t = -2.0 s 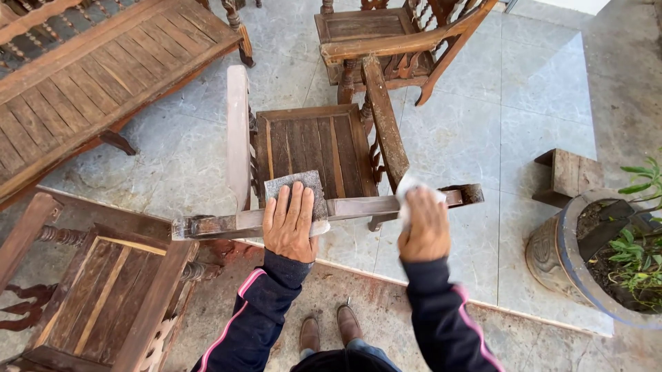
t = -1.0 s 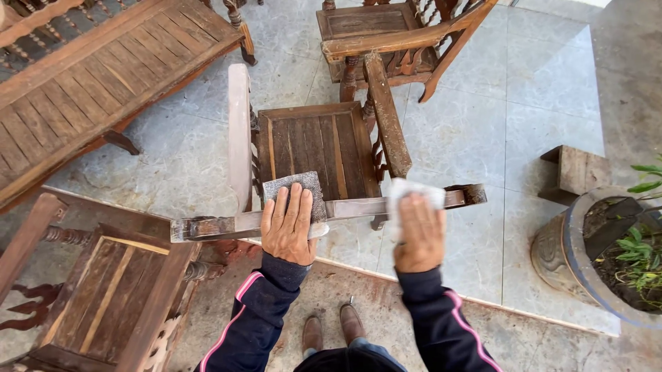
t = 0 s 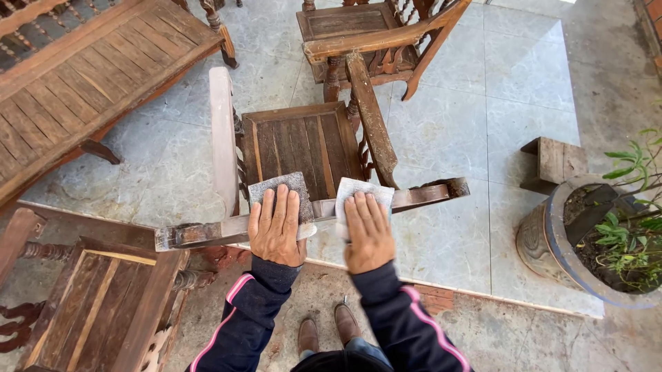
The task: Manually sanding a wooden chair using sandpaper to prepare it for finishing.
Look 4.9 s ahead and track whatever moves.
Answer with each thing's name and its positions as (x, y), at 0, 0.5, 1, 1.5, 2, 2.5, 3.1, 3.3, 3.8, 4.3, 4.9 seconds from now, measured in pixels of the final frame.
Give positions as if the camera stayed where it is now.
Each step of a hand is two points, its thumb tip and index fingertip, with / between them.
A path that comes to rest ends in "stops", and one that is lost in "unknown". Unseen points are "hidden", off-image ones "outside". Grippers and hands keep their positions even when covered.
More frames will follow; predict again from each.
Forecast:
dark gray sandpaper: (281, 196) (288, 201) (297, 204) (300, 200) (300, 215) (286, 207) (275, 203) (277, 204) (280, 205) (282, 206) (278, 211)
whitish folded sandpaper: (364, 203) (377, 201) (343, 199) (347, 188) (381, 204) (343, 201) (411, 189) (351, 200) (341, 198) (356, 200) (390, 200)
left hand: (303, 223)/(291, 193) (306, 226)/(296, 195) (320, 235)/(311, 200) (330, 231)/(313, 196) (324, 241)/(312, 207) (311, 233)/(296, 202) (299, 234)/(288, 197) (301, 233)/(288, 198) (306, 230)/(290, 197) (306, 221)/(291, 199) (307, 220)/(291, 199)
right hand: (370, 222)/(365, 196) (374, 226)/(360, 198) (348, 226)/(332, 197) (351, 222)/(338, 189) (387, 226)/(369, 198) (366, 223)/(346, 197) (403, 214)/(391, 190) (373, 219)/(349, 196) (364, 223)/(342, 205) (383, 212)/(352, 209) (416, 222)/(386, 213)

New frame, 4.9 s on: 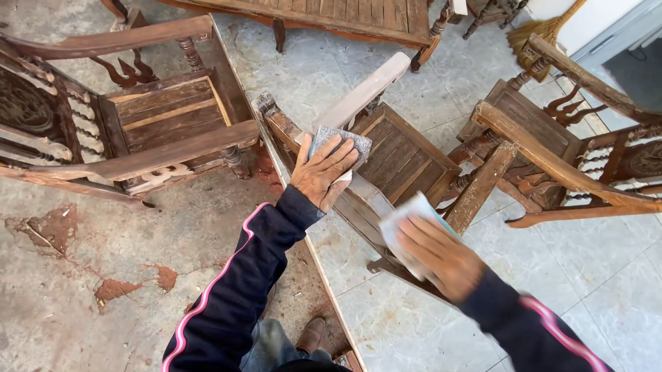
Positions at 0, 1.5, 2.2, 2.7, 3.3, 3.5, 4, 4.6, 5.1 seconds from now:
dark gray sandpaper: (339, 151) (342, 147) (340, 146) (345, 142) (350, 138) (349, 138) (416, 228) (438, 236) (432, 249)
whitish folded sandpaper: (416, 228) (438, 244) (389, 191) (380, 190) (399, 204) (468, 271) (496, 284) (481, 279) (482, 280)
left hand: (348, 178)/(355, 153) (348, 174)/(355, 149) (347, 173)/(355, 148) (349, 167)/(361, 142) (356, 170)/(365, 143) (355, 171)/(365, 146) (400, 243)/(428, 226) (434, 271)/(455, 243) (430, 282)/(448, 254)
right hand: (414, 265)/(402, 232) (443, 262)/(418, 236) (390, 227)/(378, 196) (384, 219)/(371, 191) (395, 231)/(399, 198) (468, 305)/(472, 270) (476, 303)/(498, 275) (472, 305)/(495, 272) (470, 301)/(497, 270)

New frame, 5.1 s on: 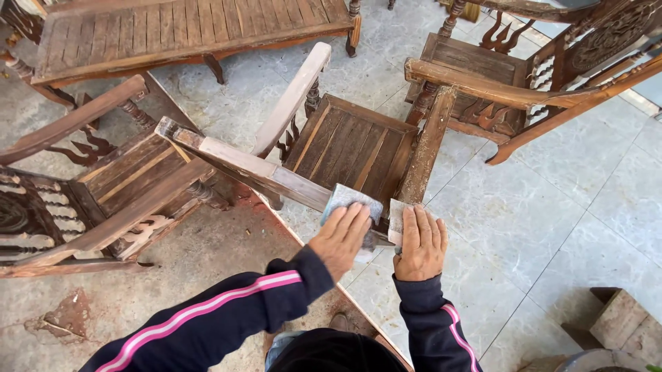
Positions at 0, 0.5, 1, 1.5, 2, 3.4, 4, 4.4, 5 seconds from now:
dark gray sandpaper: (352, 212) (363, 191) (361, 199) (367, 206) (296, 177) (332, 198) (349, 213) (378, 229) (310, 172)
whitish folded sandpaper: (405, 222) (408, 218) (406, 222) (414, 225) (408, 227) (408, 229) (411, 229) (412, 234) (418, 228)
left hand: (361, 243)/(367, 210) (367, 223)/(377, 195) (360, 231)/(372, 205) (357, 230)/(372, 205) (315, 208)/(314, 179) (343, 219)/(345, 190) (345, 235)/(347, 208) (367, 249)/(380, 227) (335, 201)/(332, 178)
right hand: (407, 246)/(411, 208) (409, 243)/(414, 204) (410, 246)/(414, 207) (414, 247)/(417, 209) (418, 248)/(421, 211) (418, 250)/(420, 216) (419, 252)/(422, 217) (419, 252)/(420, 216) (415, 253)/(406, 218)

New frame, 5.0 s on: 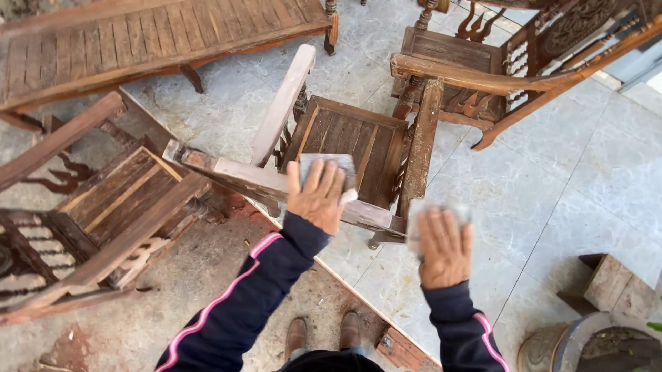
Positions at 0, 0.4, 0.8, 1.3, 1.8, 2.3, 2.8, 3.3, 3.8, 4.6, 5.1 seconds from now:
dark gray sandpaper: (327, 176) (324, 174) (323, 172) (323, 173) (390, 221) (395, 208) (399, 224) (407, 204) (404, 230) (400, 216) (399, 216)
whitish folded sandpaper: (438, 223) (413, 232) (414, 235) (416, 223) (480, 290) (469, 291) (468, 291) (468, 283) (446, 223) (437, 209) (438, 212)
left hand: (355, 203)/(350, 180) (344, 196)/(336, 169) (343, 195)/(336, 169) (343, 194)/(337, 169) (398, 243)/(410, 216) (400, 231)/(412, 210) (404, 243)/(416, 220) (415, 229)/(420, 202) (410, 248)/(417, 223) (409, 243)/(413, 217) (404, 239)/(411, 216)
right hand: (435, 248)/(426, 214) (393, 249)/(397, 221) (396, 244)/(401, 220) (402, 243)/(402, 217) (497, 317)/(507, 297) (477, 314)/(479, 293) (475, 313)/(476, 293) (474, 304)/(483, 290) (443, 237)/(445, 226) (440, 222)/(443, 211) (439, 224)/(442, 212)

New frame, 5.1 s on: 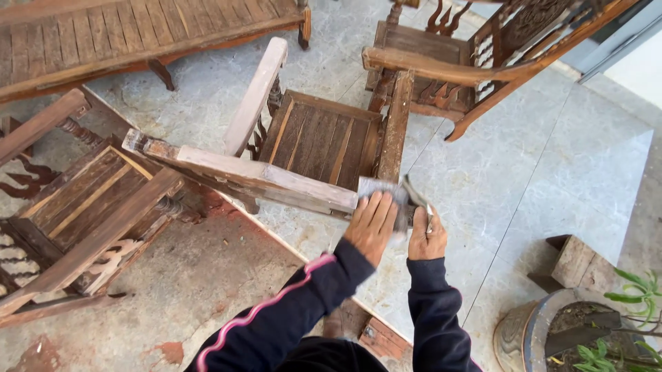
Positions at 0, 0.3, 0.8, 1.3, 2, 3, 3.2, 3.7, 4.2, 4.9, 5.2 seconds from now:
dark gray sandpaper: (381, 203) (383, 195) (296, 165) (303, 167) (298, 165) (372, 204) (383, 202) (389, 191) (394, 214) (385, 211) (378, 223)
whitish folded sandpaper: (418, 197) (421, 195) (383, 213) (371, 188) (390, 210) (434, 239) (456, 253) (432, 209) (438, 218) (449, 224) (453, 225)
left hand: (387, 225)/(392, 202) (390, 221)/(394, 197) (302, 171)/(301, 144) (303, 171)/(304, 145) (303, 168)/(301, 143) (385, 225)/(386, 195) (393, 221)/(397, 192) (397, 215)/(397, 187) (401, 232)/(399, 205) (399, 232)/(394, 205) (377, 249)/(382, 228)
right hand: (419, 209)/(422, 198) (424, 210)/(422, 209) (379, 229)/(376, 200) (366, 209)/(376, 191) (391, 234)/(389, 203) (436, 265)/(440, 245) (459, 274)/(465, 262) (431, 230)/(435, 217) (442, 233)/(442, 221) (456, 236)/(456, 226) (461, 241)/(463, 230)

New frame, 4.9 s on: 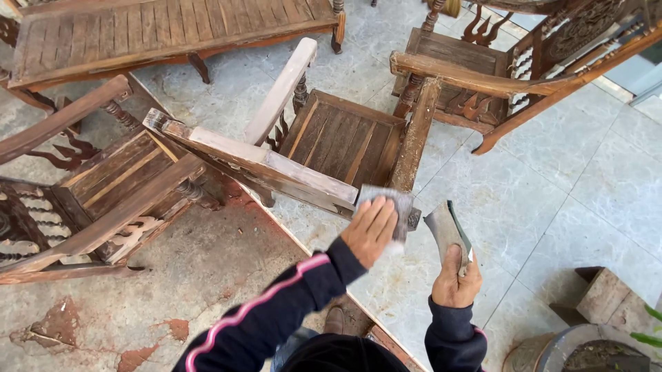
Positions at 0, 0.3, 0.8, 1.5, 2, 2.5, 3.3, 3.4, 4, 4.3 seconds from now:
dark gray sandpaper: (385, 212) (377, 224) (385, 211) (386, 206) (257, 142) (252, 147) (248, 150) (246, 149) (252, 143) (266, 148)
whitish folded sandpaper: (449, 234) (454, 235) (450, 238) (459, 242) (428, 240) (292, 178) (295, 183) (345, 199) (292, 168) (305, 171)
left hand: (397, 235)/(394, 207) (374, 250)/(381, 229) (394, 225)/(389, 204) (389, 237)/(395, 216) (255, 166)/(263, 136) (242, 161)/(258, 140) (239, 164)/(256, 144) (239, 161)/(254, 142) (244, 164)/(256, 141) (255, 177)/(267, 151)
right hand: (455, 247)/(457, 237) (460, 252)/(464, 242) (456, 251)/(455, 243) (466, 258)/(470, 250) (428, 259)/(433, 234) (294, 199)/(294, 173) (298, 204)/(301, 175) (325, 217)/(332, 184) (284, 196)/(289, 164) (293, 198)/(295, 164)

